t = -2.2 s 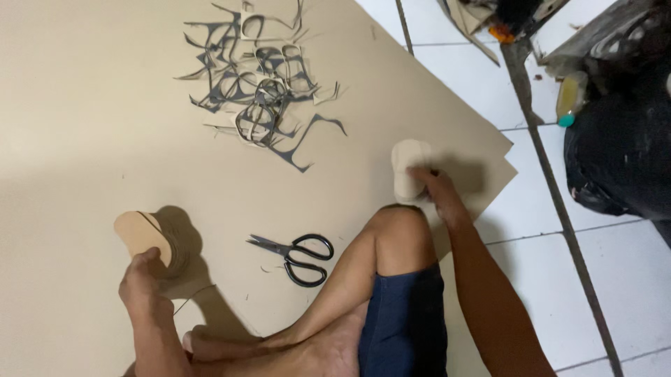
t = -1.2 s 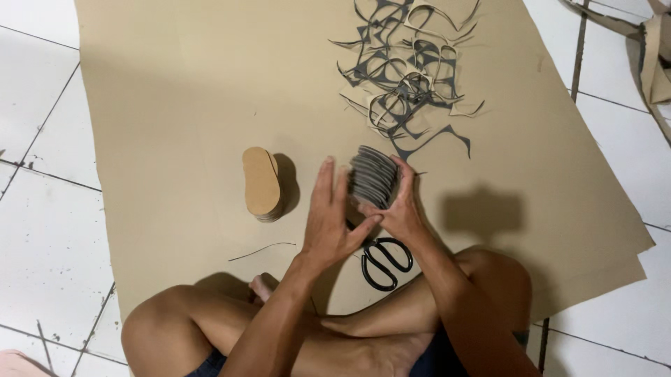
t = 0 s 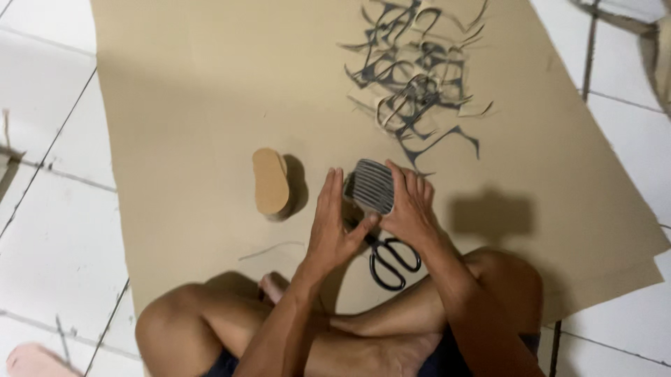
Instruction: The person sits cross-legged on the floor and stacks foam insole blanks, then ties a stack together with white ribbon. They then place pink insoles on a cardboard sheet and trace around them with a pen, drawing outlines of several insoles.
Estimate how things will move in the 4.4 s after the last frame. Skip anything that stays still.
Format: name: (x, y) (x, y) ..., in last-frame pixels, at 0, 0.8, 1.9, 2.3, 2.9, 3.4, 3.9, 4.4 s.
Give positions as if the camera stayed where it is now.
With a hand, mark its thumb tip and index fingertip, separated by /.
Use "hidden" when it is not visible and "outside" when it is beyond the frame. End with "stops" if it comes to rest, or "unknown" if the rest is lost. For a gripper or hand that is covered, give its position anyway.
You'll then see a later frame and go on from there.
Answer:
stack of beige insole blanks: (372, 185) (386, 185) (402, 204) (397, 218) (395, 213) (400, 213) (404, 213) (410, 216)
left hand: (375, 219)/(337, 170) (371, 232)/(340, 189) (390, 225)/(369, 204) (368, 210)/(379, 199) (398, 219)/(365, 203) (404, 221)/(368, 202) (412, 224)/(372, 202) (407, 223)/(374, 202)
right hand: (372, 214)/(393, 164) (393, 218)/(414, 163) (405, 231)/(430, 180) (416, 237)/(419, 197) (414, 235)/(424, 198) (412, 232)/(424, 194) (420, 230)/(429, 196) (442, 221)/(437, 197)

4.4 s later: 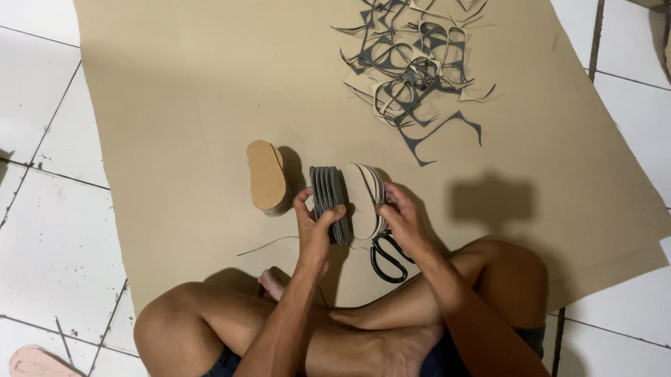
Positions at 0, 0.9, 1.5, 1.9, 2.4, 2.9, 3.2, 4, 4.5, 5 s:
stack of beige insole blanks: (348, 202) (359, 203) (372, 204) (371, 202) (369, 212) (363, 181) (372, 188) (361, 171) (362, 165) (371, 175)
stack of tan insole blanks: (268, 177) (268, 177) (268, 177) (268, 177) (268, 177) (268, 177) (268, 177) (268, 177) (283, 186) (317, 246)
left hand: (339, 209)/(315, 190) (358, 214)/(321, 179) (335, 200)/(326, 175) (333, 198)/(334, 187) (350, 204)/(337, 181) (349, 196)/(325, 166) (367, 212)/(336, 174) (267, 181)/(225, 163) (284, 196)/(266, 194) (296, 270)/(322, 249)
right hand: (379, 207)/(378, 184) (379, 207)/(387, 179) (388, 211)/(402, 176) (411, 205)/(423, 172) (392, 218)/(390, 184) (357, 210)/(391, 162) (369, 214)/(396, 162) (363, 196)/(390, 141) (376, 160)/(393, 149) (350, 272)/(344, 242)

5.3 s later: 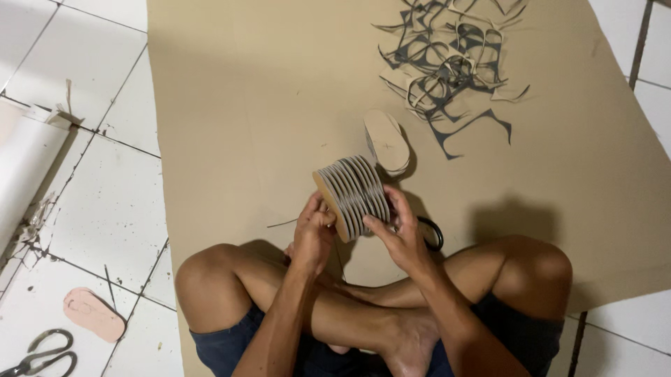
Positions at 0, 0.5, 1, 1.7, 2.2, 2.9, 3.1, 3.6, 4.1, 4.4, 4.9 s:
stack of beige insole blanks: (387, 142) (387, 142) (387, 142) (387, 142) (387, 142) (392, 135) (380, 136) (305, 138) (258, 157) (265, 159) (285, 148)
stack of tan insole blanks: (351, 197) (346, 204) (346, 203) (359, 197) (371, 196) (327, 132) (319, 157) (301, 175) (281, 176) (306, 151) (327, 134)
left hand: (329, 214)/(334, 183) (335, 201)/(331, 188) (324, 191)/(315, 184) (325, 188)/(327, 182) (332, 181)/(367, 168) (329, 127)/(323, 128) (320, 154)/(308, 152) (260, 145)/(268, 148) (240, 151)/(220, 147) (230, 150)/(231, 142) (279, 171)/(258, 147)
right hand: (369, 218)/(380, 188) (367, 217)/(379, 190) (372, 212)/(382, 187) (397, 200)/(406, 183) (382, 197)/(384, 166) (396, 125)/(415, 125) (378, 136)/(390, 138) (307, 147)/(315, 145) (288, 150)/(295, 164) (293, 148)/(332, 129) (312, 163)/(340, 116)

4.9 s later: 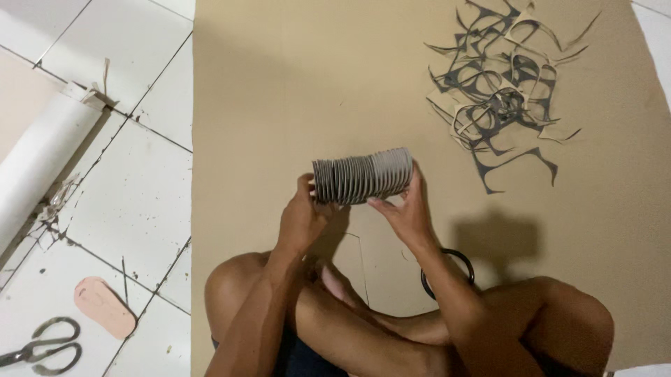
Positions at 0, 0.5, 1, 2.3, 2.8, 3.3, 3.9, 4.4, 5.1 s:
stack of beige insole blanks: (339, 180) (331, 196) (329, 173) (219, 177) (220, 177) (218, 171) (224, 176) stops
stack of tan insole blanks: (387, 173) (375, 187) (375, 171) (237, 203) (240, 208) (227, 206) (237, 211) stops
left hand: (331, 205)/(311, 176) (334, 198)/(311, 195) (325, 204)/(301, 169) (176, 178)/(191, 163) (151, 175)/(196, 177) (141, 168)/(184, 168) (98, 225)/(132, 208) outside outside
right hand: (369, 203)/(405, 156) (371, 196)/(387, 185) (361, 197)/(388, 159) (227, 182)/(247, 200) (232, 168)/(245, 175) (202, 164)/(202, 171) (224, 218)/(242, 211) (324, 368)/(328, 312) outside

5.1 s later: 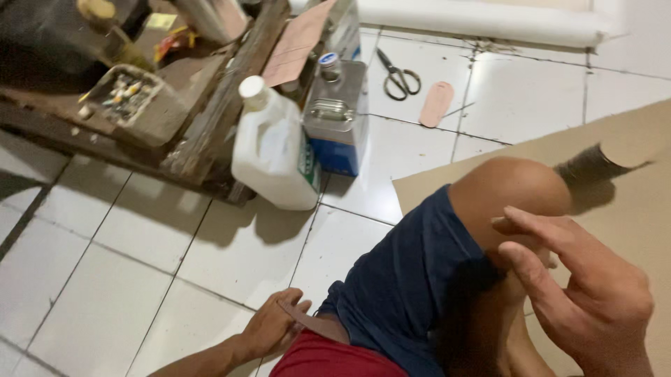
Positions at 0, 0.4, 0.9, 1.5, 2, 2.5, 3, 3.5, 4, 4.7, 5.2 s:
curled white and pink ribbon: hidden hidden hidden hidden hidden hidden hidden hidden outside (41, 261) (90, 267)
left hand: (302, 320)/(311, 300) (268, 319)/(274, 292) (174, 297)/(177, 289) outside outside outside outside outside outside outside outside
right hand: (509, 245)/(518, 208) (268, 219)/(270, 187) (96, 318)/(78, 287) (91, 286)/(72, 267) outside outside outside outside outside outside outside

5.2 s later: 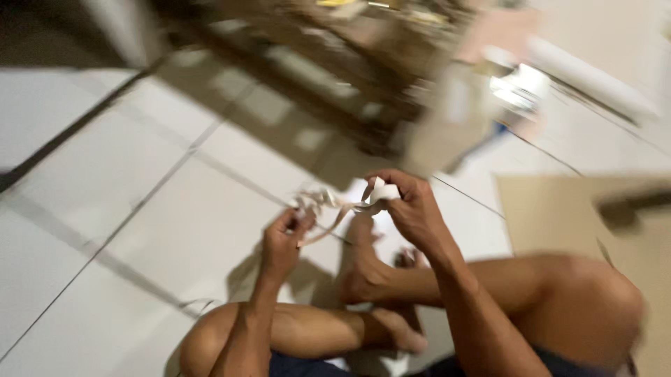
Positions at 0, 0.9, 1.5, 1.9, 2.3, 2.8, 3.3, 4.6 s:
long white ribbon: (320, 201) outside outside outside outside outside outside outside
curled white and pink ribbon: (354, 205) outside (659, 290) (613, 303) (613, 303) (613, 303) (597, 265) (606, 241)
left hand: (311, 213)/(311, 209) (656, 204)/(623, 196) outside/(655, 157) outside outside outside (603, 284)/(604, 274) (661, 310)/(668, 306)
right hand: (380, 193)/(368, 180) outside outside outside outside outside outside outside

